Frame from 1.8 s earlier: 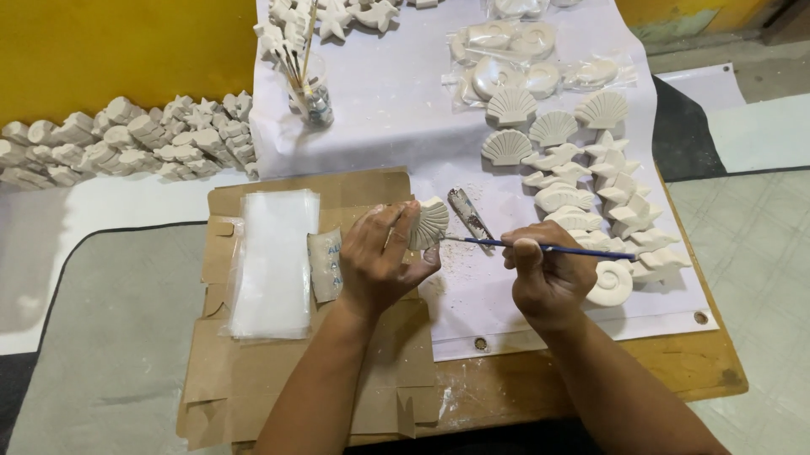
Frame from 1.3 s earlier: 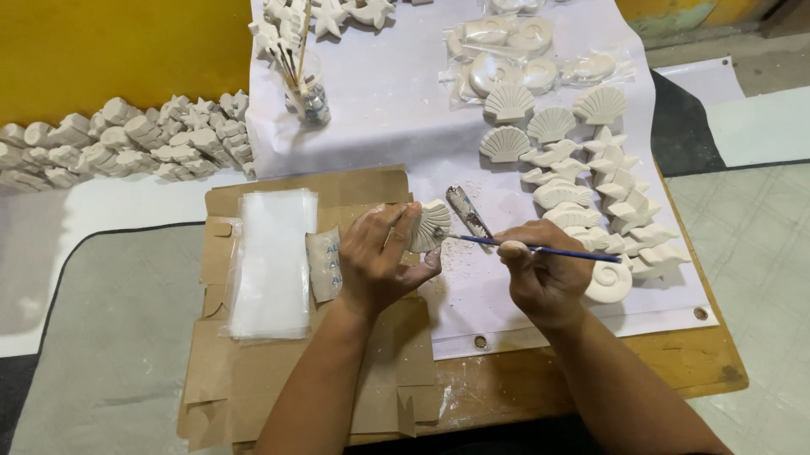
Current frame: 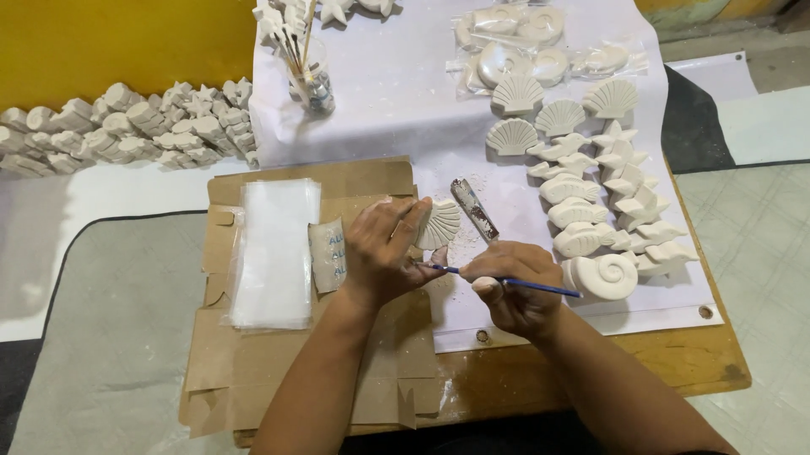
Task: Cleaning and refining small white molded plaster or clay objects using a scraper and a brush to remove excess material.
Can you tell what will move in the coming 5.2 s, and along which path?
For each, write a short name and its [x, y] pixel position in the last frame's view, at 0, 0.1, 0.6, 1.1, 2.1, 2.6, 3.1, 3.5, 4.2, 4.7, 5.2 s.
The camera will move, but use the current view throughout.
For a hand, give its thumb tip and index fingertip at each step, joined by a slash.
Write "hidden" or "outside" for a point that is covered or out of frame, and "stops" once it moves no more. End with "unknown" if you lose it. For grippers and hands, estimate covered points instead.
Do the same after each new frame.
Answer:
blue-handled paintbrush: [497, 278] [513, 272] [535, 266] [533, 262] [527, 257] [529, 257] [533, 251] [525, 252] [530, 264] [530, 261] [541, 261]
left hand: [450, 251]/[427, 204] [444, 250]/[428, 203] [445, 247]/[429, 203] [446, 249]/[430, 205] [452, 251]/[434, 207] [454, 254]/[433, 201] [450, 246]/[426, 197] [446, 241]/[419, 192] [446, 240]/[418, 192] [442, 237]/[416, 191] [441, 234]/[414, 190]
right hand: [478, 282]/[461, 279] [492, 273]/[474, 264] [518, 266]/[498, 263] [518, 264]/[500, 260] [509, 257]/[493, 249] [513, 254]/[498, 242] [517, 244]/[504, 234] [509, 248]/[496, 241] [511, 259]/[495, 252] [512, 260]/[499, 251] [523, 258]/[506, 246]

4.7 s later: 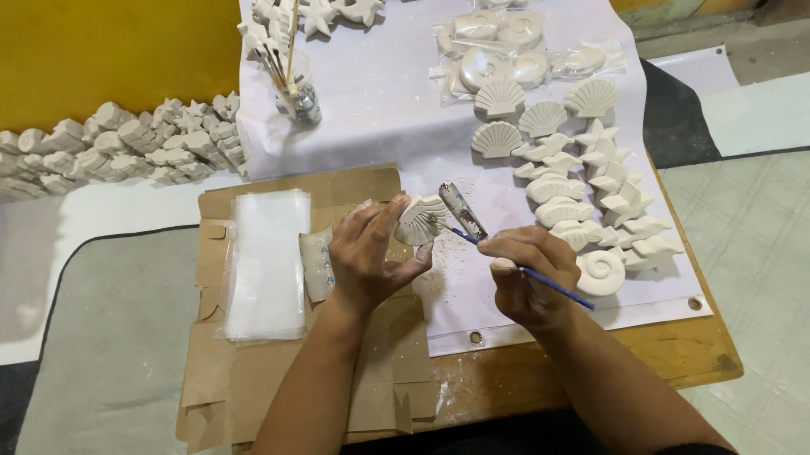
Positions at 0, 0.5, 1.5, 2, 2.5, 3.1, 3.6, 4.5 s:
white plaster scallop shell: [420, 220] [419, 219] [423, 222] [423, 221] [417, 217] [333, 174] [395, 192] [441, 225]
blue-handled paintbrush: [509, 260] [519, 259] [491, 270] [508, 261] [521, 256] [462, 229] [397, 290] [397, 290]
left hand: [429, 240]/[400, 196] [428, 238]/[397, 195] [440, 247]/[403, 199] [437, 246]/[400, 196] [430, 239]/[394, 196] [310, 192]/[336, 179] [398, 210]/[381, 174] [441, 229]/[430, 225]
right hand: [494, 261]/[482, 252] [505, 258]/[489, 247] [474, 273]/[460, 265] [492, 263]/[474, 256] [501, 260]/[489, 253] [451, 218]/[449, 243] [421, 249]/[437, 210] [432, 244]/[457, 200]

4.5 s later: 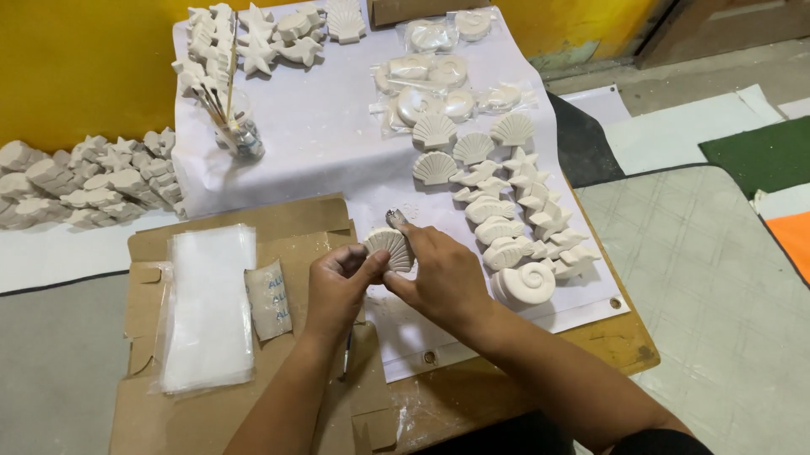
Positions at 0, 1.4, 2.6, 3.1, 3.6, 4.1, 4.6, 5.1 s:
white plaster scallop shell: [389, 250] [485, 119] stops
stack of white plaster starfish: [257, 43] [257, 43] [257, 43] [257, 45] [257, 52] [251, 54] [323, 5] [370, 147]
left hand: [388, 254]/[378, 251] [313, 230]/[325, 231] [294, 229]/[286, 214] [296, 231]/[289, 215] [302, 234]/[295, 219] [300, 234]/[293, 219] [315, 244]/[313, 226] [292, 269]/[296, 244]
right hand: [380, 269]/[401, 226] [454, 91]/[457, 84] [241, 72]/outside [238, 69]/[237, 1] [242, 80]/[242, 21] [250, 86]/[242, 42] [318, 45]/outside [360, 196]/[360, 132]

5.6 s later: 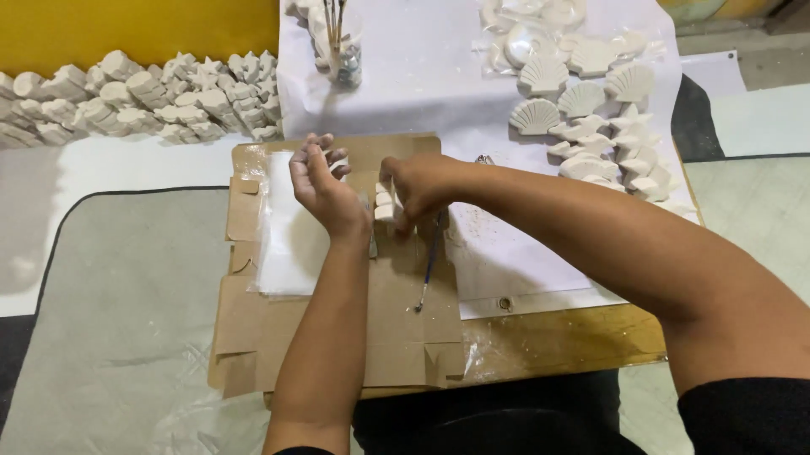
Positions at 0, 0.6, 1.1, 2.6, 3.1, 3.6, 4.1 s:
metal scraper blade: [485, 162] [485, 162] [485, 162] [554, 148] [522, 163] [512, 170] [514, 172]
stack of white plaster starfish: [387, 202] [389, 181] [403, 183] [414, 184] stops
white plaster starfish: hidden hidden hidden [467, 159] [465, 163] [473, 171] [478, 178]
left hand: [311, 147]/[316, 139] [359, 147]/[356, 143] [379, 150]/[371, 146] [474, 181]/[449, 141] [471, 176]/[446, 144] [485, 187]/[459, 154] [503, 199]/[477, 157]
right hand: [400, 243]/[390, 186] [404, 216]/[389, 153] [417, 211]/[425, 144] [541, 160]/[540, 138] [514, 170]/[507, 153] [503, 181]/[507, 176] [505, 181]/[509, 187]

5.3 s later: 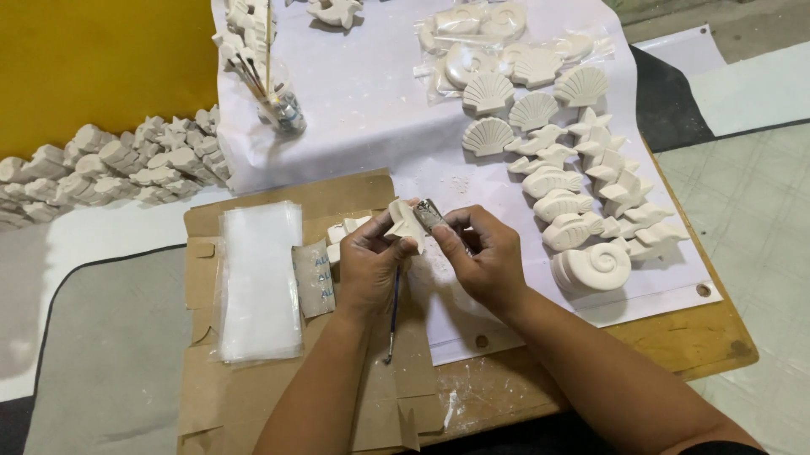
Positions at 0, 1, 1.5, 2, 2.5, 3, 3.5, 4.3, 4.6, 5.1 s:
metal scraper blade: [433, 221] [441, 221] [432, 226] [440, 219] [430, 227] [432, 226] [429, 231] [413, 247] [418, 244] [431, 255]
white plaster starfish: [405, 222] [418, 229] [412, 222] [418, 226] [413, 234] [413, 240] [412, 242] [398, 242] [403, 243] [413, 225]
left hand: [421, 238]/[404, 200] [424, 243]/[409, 204] [412, 234]/[391, 191] [416, 237]/[405, 192] [400, 226]/[418, 216] [393, 221]/[411, 198] [396, 228]/[416, 208] [386, 224]/[411, 209] [392, 225]/[413, 207] [398, 227]/[407, 213]
right hand: [440, 228]/[445, 230] [443, 223]/[448, 226] [433, 233]/[443, 233] [442, 220]/[446, 226] [433, 231]/[440, 232] [432, 230]/[439, 233] [430, 234]/[438, 237] [417, 255]/[429, 259] [429, 249]/[433, 257] [433, 245]/[436, 250]

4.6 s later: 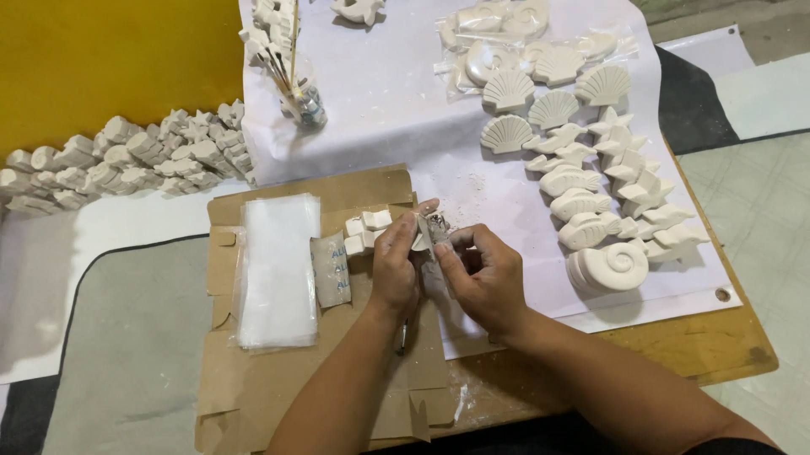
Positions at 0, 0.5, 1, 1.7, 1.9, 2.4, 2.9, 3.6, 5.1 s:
metal scraper blade: [435, 238] [448, 249] [448, 250] [457, 241] [454, 247] [455, 252] [455, 251] [461, 238] [479, 204]
white plaster starfish: [420, 236] [431, 219] [433, 211] [438, 214] [437, 213] [439, 212] [439, 214] [441, 213] [420, 226]
left hand: [410, 218]/[432, 201] [417, 220]/[425, 207] [420, 218]/[426, 210] [433, 225]/[435, 213] [428, 223]/[430, 214] [431, 224]/[432, 215] [432, 225]/[434, 217] [440, 228]/[437, 216] [394, 213]/[427, 207]
right hand: [446, 243]/[449, 251] [450, 239]/[453, 244] [450, 240]/[454, 242] [460, 229]/[464, 235] [456, 234]/[459, 240] [455, 242]/[461, 247] [455, 241]/[460, 248] [461, 227]/[464, 232] [479, 213]/[483, 205]

